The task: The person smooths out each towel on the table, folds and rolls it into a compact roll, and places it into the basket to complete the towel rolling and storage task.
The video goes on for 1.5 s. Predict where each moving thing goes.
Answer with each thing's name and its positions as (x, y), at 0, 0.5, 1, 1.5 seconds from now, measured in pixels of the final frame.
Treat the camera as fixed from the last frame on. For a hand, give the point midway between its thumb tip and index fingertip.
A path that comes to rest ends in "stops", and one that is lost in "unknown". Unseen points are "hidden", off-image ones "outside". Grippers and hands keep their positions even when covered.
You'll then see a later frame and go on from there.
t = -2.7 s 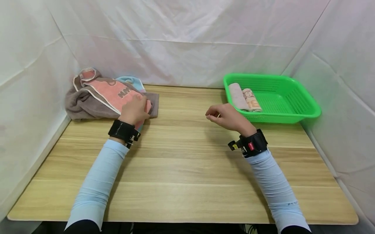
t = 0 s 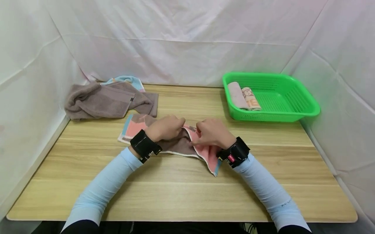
pink and brown bear towel: (180, 143) (185, 147) (187, 138) (186, 128)
left hand: (180, 128) (176, 135) (147, 119) (141, 101)
right hand: (196, 140) (214, 137) (237, 129) (247, 112)

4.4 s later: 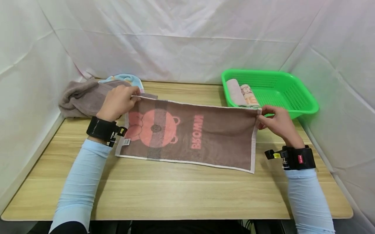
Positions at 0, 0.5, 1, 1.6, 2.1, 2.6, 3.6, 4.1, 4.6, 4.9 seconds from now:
pink and brown bear towel: (189, 134) (191, 131) (194, 135) (194, 137) (204, 137) (230, 134) (197, 138) (200, 139) (195, 136) (198, 133)
left hand: (138, 97) (133, 111) (134, 146) (140, 134) (152, 136) (180, 137) (180, 133) (174, 121) (175, 133) (173, 133)
right hand: (259, 115) (262, 122) (259, 145) (249, 130) (264, 125) (285, 105) (182, 115) (177, 122) (194, 126) (211, 127)

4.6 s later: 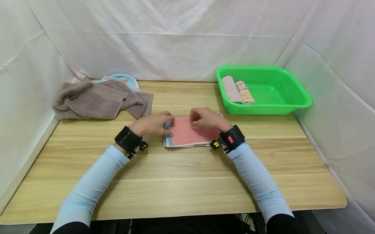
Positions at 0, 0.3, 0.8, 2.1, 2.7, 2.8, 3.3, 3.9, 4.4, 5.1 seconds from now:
pink and brown bear towel: (192, 133) (194, 131) (191, 125) (191, 109) (189, 111) stops
left hand: (172, 131) (170, 131) (170, 118) (182, 126) (184, 122) (183, 122) (184, 126) (184, 123) (183, 123) (182, 120)
right hand: (191, 124) (207, 124) (205, 122) (200, 126) (197, 121) (197, 122) (197, 126) (201, 125) (194, 123) (195, 122)

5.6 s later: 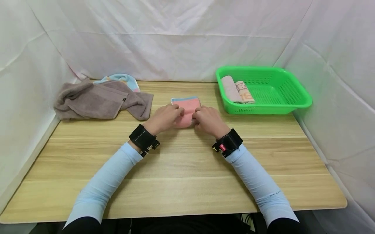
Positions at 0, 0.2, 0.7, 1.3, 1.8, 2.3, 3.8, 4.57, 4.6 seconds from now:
pink and brown bear towel: (187, 112) (187, 113) (189, 115) (188, 119) (188, 121) (189, 121) (187, 123) (193, 120) (193, 120)
left hand: (180, 118) (181, 125) (183, 124) (185, 117) (183, 123) (183, 126) (181, 124) (185, 113) (186, 113)
right hand: (198, 123) (198, 123) (197, 123) (196, 124) (194, 121) (193, 117) (189, 124) (191, 111) (191, 110)

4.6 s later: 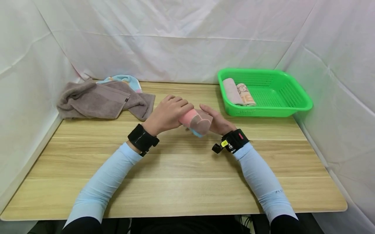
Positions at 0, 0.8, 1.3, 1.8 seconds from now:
pink and brown bear towel: (195, 121) (200, 112) (266, 85) (257, 92)
left hand: (188, 114) (192, 105) stops
right hand: (193, 111) (201, 110) (265, 86) (261, 97)

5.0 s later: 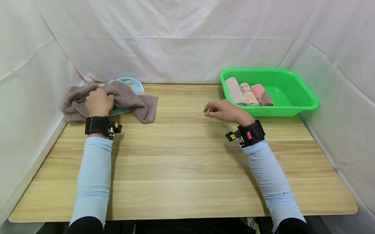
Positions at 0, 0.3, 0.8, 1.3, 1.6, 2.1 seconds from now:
plain grey-brown towel: (116, 96) (118, 90) (150, 101) (188, 126) (187, 130) hidden
left hand: (105, 97) (98, 83) (142, 78) (186, 107) (190, 115) unknown
right hand: (205, 114) (205, 114) (202, 109) (195, 104) (197, 109) unknown

